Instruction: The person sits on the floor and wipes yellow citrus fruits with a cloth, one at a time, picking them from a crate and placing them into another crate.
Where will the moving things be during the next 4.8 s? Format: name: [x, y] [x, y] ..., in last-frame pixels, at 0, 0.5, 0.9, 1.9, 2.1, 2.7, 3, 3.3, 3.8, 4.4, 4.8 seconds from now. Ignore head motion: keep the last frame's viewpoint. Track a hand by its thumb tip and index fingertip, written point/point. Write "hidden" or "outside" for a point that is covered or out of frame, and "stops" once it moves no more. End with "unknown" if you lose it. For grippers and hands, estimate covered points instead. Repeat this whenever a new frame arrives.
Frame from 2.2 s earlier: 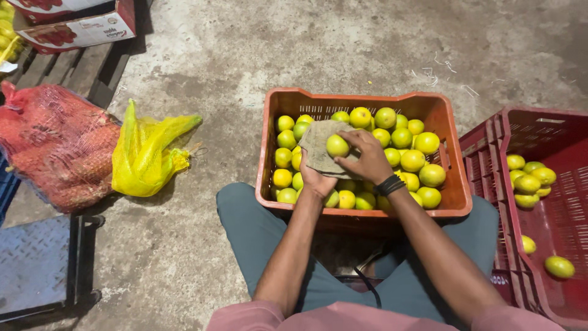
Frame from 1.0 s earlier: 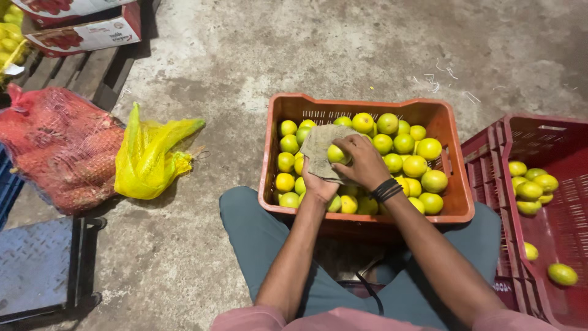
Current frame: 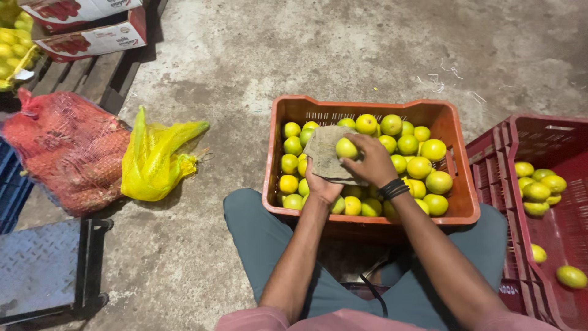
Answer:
yellow-green citrus fruit: [346, 149] [342, 149] [334, 169] [338, 163] [336, 160] [346, 152] [351, 157] [345, 155] [346, 155] [476, 147] [499, 180]
left hand: [309, 151]/[330, 137] [306, 151]/[327, 135] [309, 149]/[329, 134] [301, 152]/[323, 137] [300, 152]/[324, 135] [303, 150]/[324, 133] [305, 149]/[328, 134] [305, 149]/[327, 135] [304, 150]/[327, 136] [296, 150]/[317, 133] [292, 154]/[314, 136]
right hand: [341, 159]/[347, 134] [341, 153]/[349, 137] [339, 167]/[340, 153] [339, 171]/[346, 151] [339, 165]/[345, 144] [347, 151]/[356, 135] [344, 162]/[358, 143] [341, 165]/[344, 142] [340, 164]/[338, 144] [474, 155]/[486, 134] [557, 195]/[556, 191]

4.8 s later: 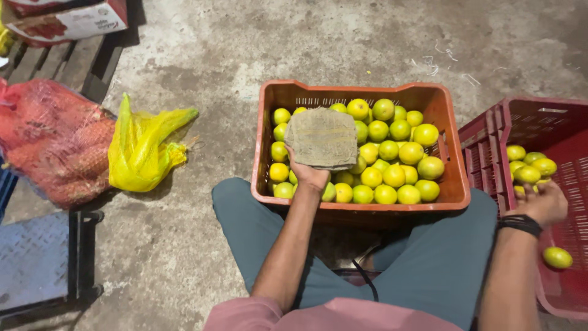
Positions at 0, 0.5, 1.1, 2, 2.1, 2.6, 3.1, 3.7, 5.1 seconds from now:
grey-beige cloth: [322, 139] [307, 135] [319, 137] [322, 137] [321, 138] [318, 138] [321, 136] [319, 140] [333, 135]
yellow-green citrus fruit: [494, 169] [554, 256] stops
yellow-green citrus fruit: [363, 194] [363, 175] [363, 150] [334, 141] [333, 143] [332, 140] [336, 149] [334, 141] [328, 161]
left hand: [284, 144]/[306, 125] [279, 149]/[291, 130] [288, 145]/[304, 127] [296, 143]/[318, 127] [295, 144]/[316, 127] [295, 143]/[315, 126] [295, 144]/[315, 128] [296, 144]/[317, 126] [297, 140]/[321, 124]
right hand: [550, 181]/[548, 177] [323, 196]/[326, 176] [356, 159]/[368, 142] [336, 156]/[339, 131] [335, 158]/[339, 132] [332, 156]/[335, 130] [331, 162]/[335, 136] [331, 155]/[339, 130] [335, 168]/[331, 146]

